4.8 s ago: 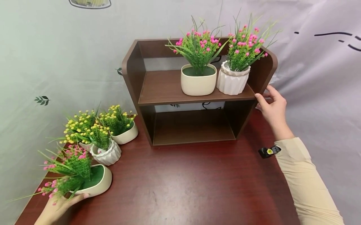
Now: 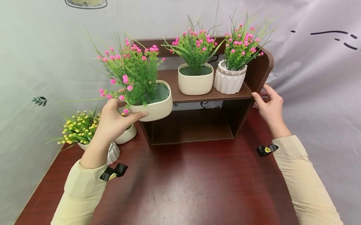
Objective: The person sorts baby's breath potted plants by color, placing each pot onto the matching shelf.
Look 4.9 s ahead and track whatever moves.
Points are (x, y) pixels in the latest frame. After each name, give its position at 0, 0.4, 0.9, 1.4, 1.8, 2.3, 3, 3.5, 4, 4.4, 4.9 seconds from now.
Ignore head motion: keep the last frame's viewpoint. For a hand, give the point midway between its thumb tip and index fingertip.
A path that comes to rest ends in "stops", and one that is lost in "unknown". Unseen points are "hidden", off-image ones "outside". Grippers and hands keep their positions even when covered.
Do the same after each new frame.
pink flowers in cream oval pot: (147, 92) (151, 86) (155, 79) (156, 74) stops
yellow flowers in white ribbed pot: (111, 152) (111, 152) (111, 152) (111, 152) (111, 152) (111, 152) (111, 152) (111, 152) (111, 152) (111, 152) (99, 144)
left hand: (133, 103) (141, 99) (142, 88) (145, 85) (147, 83) (145, 93) (127, 120) (106, 138) (91, 149) (89, 152) (90, 152)

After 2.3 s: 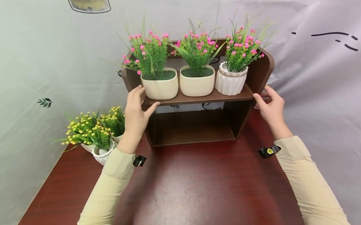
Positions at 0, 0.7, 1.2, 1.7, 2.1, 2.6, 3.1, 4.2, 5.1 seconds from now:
left hand: (147, 95) (130, 121) (109, 139) (94, 149) (93, 153) (93, 153) (94, 151) (96, 152) (98, 155)

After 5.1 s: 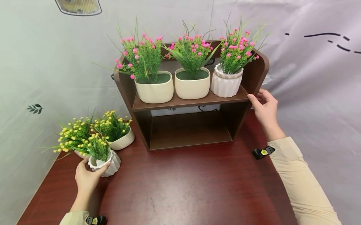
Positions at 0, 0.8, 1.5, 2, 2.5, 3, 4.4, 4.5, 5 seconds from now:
yellow flowers in white ribbed pot: (103, 157) (117, 158) (131, 156) (143, 152) (156, 147) (168, 143) (178, 137) (178, 137) (181, 136)
left hand: (93, 162) (107, 163) (121, 161) (134, 156) (149, 151) (161, 145) (170, 140) stops

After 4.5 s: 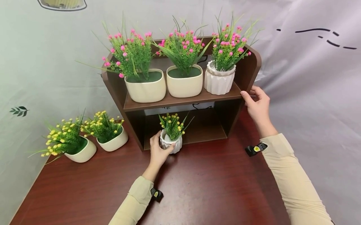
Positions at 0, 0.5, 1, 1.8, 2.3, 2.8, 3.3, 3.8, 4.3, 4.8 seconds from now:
yellow flowers in white ribbed pot: (172, 136) (175, 135) (181, 133) (194, 130) (201, 127) (208, 124) (212, 122) stops
left hand: (164, 139) (165, 140) (171, 140) (184, 136) (192, 133) (199, 130) (202, 127) (202, 127) (197, 130) (190, 139)

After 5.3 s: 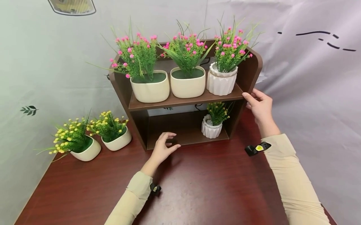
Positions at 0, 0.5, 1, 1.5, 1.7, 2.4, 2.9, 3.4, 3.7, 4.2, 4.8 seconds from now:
yellow flowers in cream oval pot: (113, 133) (113, 133) (113, 133) (114, 133) (113, 133) (113, 133) (114, 135) (114, 139) (115, 141) (120, 145) (126, 150)
left hand: (175, 141) (156, 147) (129, 144) (109, 141) (106, 141) (105, 139) (105, 142) (107, 147) (109, 151) (112, 152) (118, 159)

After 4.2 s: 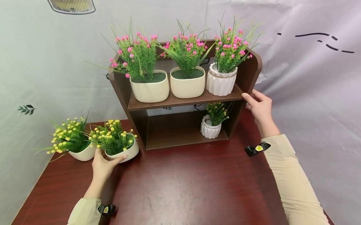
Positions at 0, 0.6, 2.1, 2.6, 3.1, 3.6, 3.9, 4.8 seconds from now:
yellow flowers in cream oval pot: (118, 145) (125, 150) (166, 140) (172, 134) (176, 131) (182, 128) (183, 127) (186, 126)
left hand: (111, 152) (117, 159) (158, 145) (164, 140) (169, 137) (172, 135) (174, 135) (176, 134)

